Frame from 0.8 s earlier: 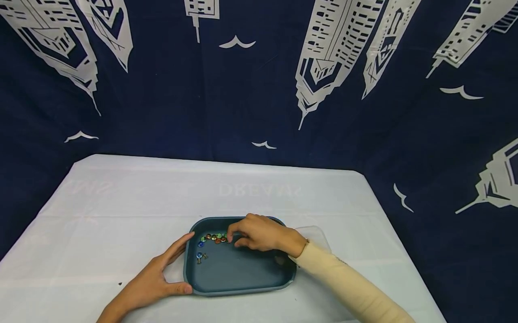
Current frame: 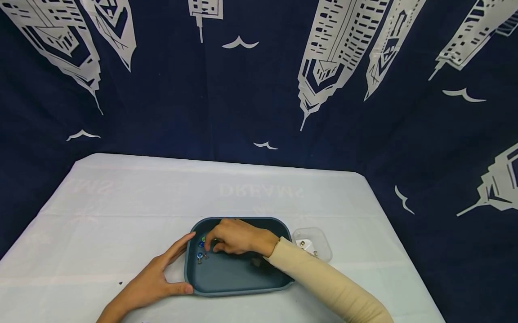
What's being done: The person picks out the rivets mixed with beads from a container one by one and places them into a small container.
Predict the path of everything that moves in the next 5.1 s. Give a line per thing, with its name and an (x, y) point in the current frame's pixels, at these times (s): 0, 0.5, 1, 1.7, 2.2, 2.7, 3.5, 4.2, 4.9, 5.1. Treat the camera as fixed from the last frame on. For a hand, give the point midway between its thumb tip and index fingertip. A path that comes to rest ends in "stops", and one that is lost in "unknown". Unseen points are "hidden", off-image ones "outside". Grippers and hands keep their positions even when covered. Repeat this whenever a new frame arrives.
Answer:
small metal rivet: (206, 257) (206, 257) (206, 256) (210, 251) (220, 248) (229, 244) (262, 238) (293, 232) (302, 241) (302, 241)
right hand: (215, 251) (211, 255) (211, 258) (215, 252) (225, 247) (235, 245) (267, 238) (297, 234) (307, 235) (307, 235)

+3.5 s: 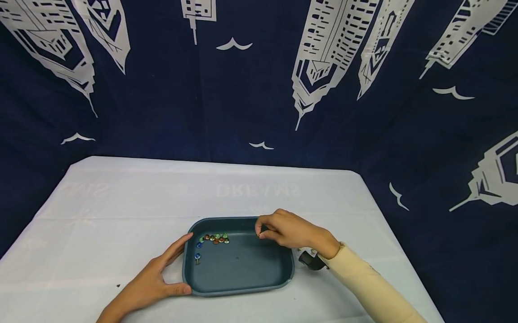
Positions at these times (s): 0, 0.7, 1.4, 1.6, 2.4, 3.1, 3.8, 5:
small metal rivet: (259, 237) (289, 231) (298, 239) (298, 239) hidden hidden hidden hidden
right hand: (264, 237) (294, 233) (304, 233) (303, 233) (287, 235) (266, 235) (236, 242) (203, 258)

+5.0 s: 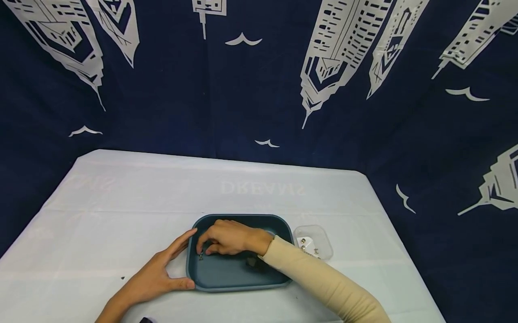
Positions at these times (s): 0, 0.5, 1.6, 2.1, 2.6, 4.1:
small metal rivet: (202, 257) (203, 259) (211, 250) (228, 241) (248, 236) (297, 235)
right hand: (207, 254) (206, 260) (217, 251) (233, 242) (253, 237) (302, 236)

